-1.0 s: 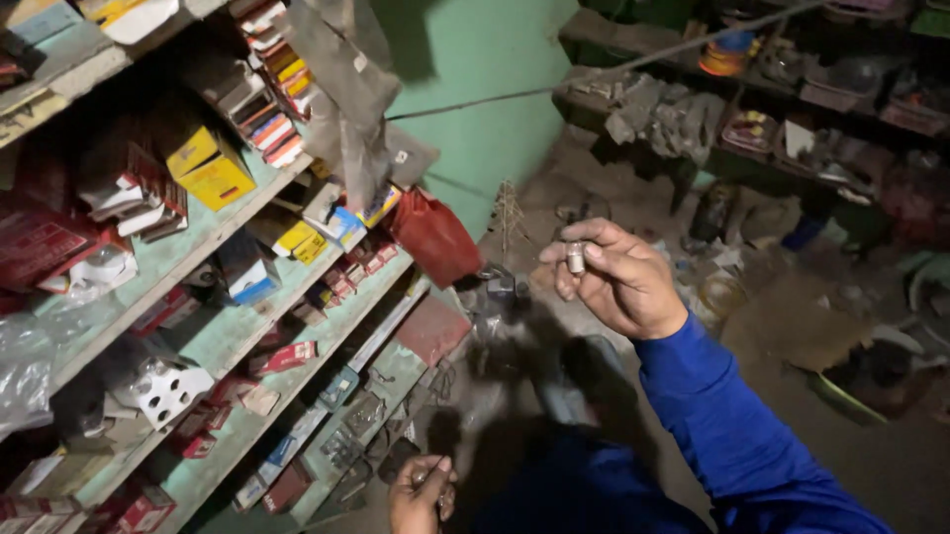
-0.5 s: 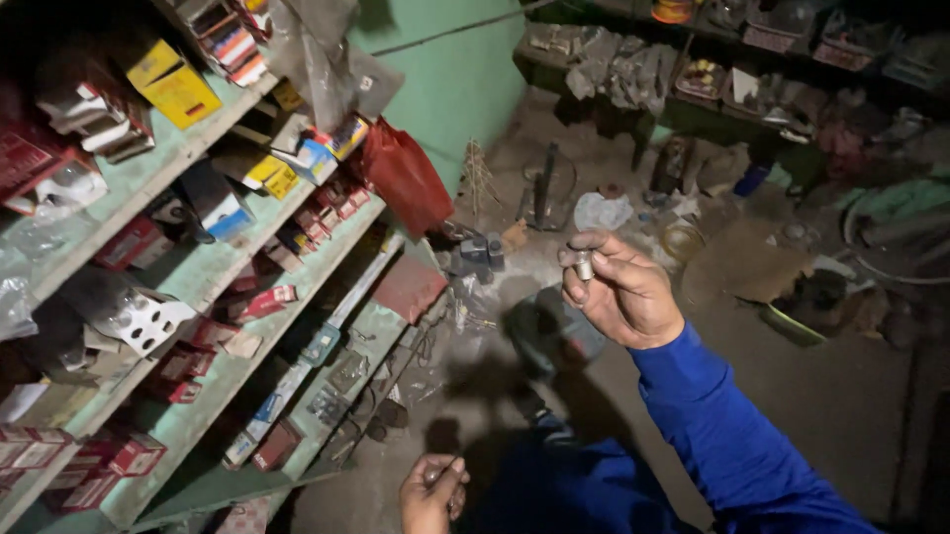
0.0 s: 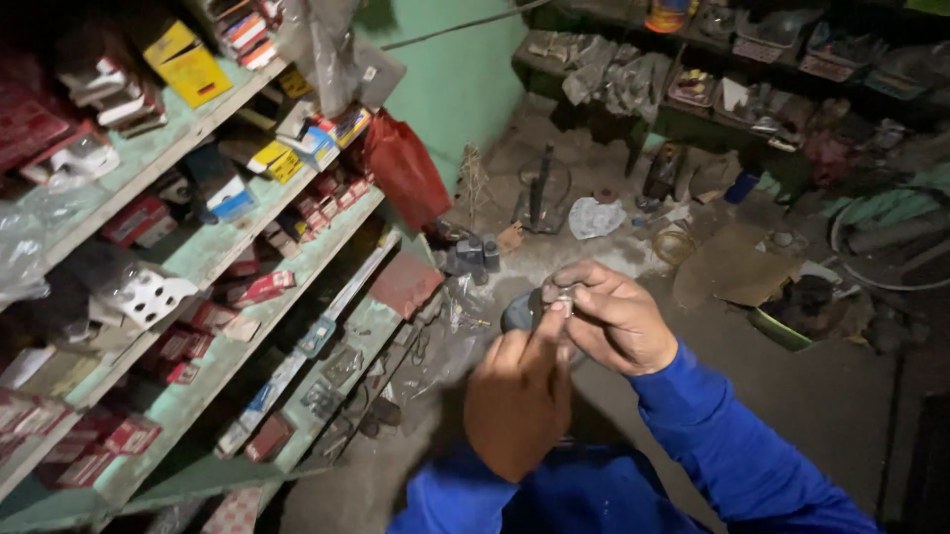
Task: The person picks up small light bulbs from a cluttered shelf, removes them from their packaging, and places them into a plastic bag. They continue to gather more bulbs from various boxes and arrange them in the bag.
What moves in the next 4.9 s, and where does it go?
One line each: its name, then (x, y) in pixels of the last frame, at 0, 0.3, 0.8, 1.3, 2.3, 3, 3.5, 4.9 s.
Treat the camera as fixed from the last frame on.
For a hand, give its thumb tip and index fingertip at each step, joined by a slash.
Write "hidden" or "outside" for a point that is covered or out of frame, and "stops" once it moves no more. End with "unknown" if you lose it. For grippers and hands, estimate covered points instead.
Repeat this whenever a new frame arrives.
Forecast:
small bulb with metal base: (564, 303) (574, 288) (568, 280) (563, 286) (562, 297) (556, 289) (553, 291) (625, 355)
left hand: (563, 355)/(561, 308) (568, 344)/(573, 294) (570, 328)/(566, 289) (561, 333)/(557, 295) (548, 320)/(561, 270) (544, 319)/(557, 261) (544, 320)/(555, 265) (607, 392)/(615, 352)
right hand: (576, 297)/(562, 280) (586, 284)/(570, 266) (581, 276)/(564, 256) (573, 284)/(560, 264) (555, 310)/(581, 302) (550, 302)/(574, 298) (541, 306)/(568, 304) (613, 362)/(643, 327)

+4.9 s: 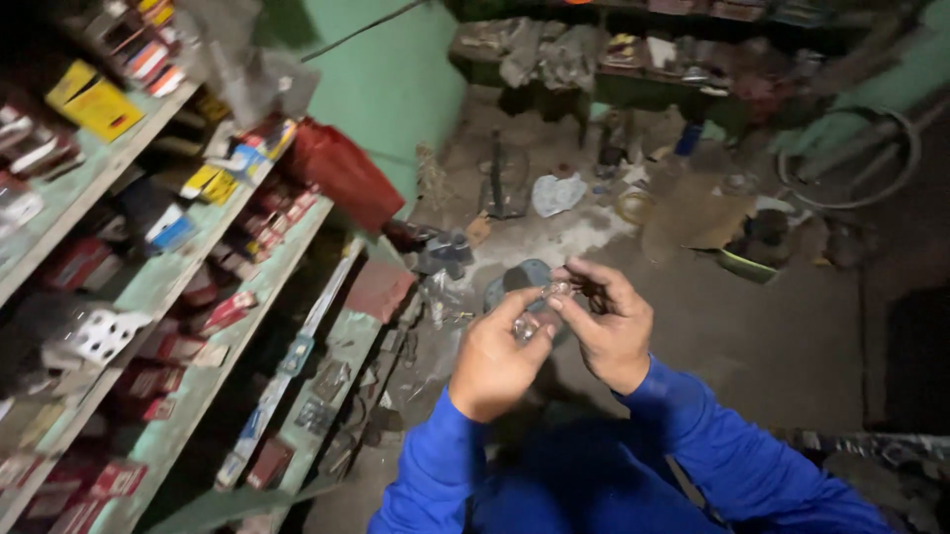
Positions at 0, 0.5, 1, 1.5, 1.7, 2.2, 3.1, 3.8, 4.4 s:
small bulb with metal base: (561, 291) (703, 301) outside hidden hidden hidden hidden hidden hidden
handful of clear bulbs: (528, 325) (662, 314) (894, 334) outside outside (946, 264) outside outside outside
left hand: (552, 328)/(553, 290) (673, 271)/(684, 284) (920, 294)/(926, 315) outside outside outside outside outside outside
right hand: (552, 300)/(573, 261) (719, 294)/(717, 277) (935, 307)/(936, 297) outside outside outside outside outside outside

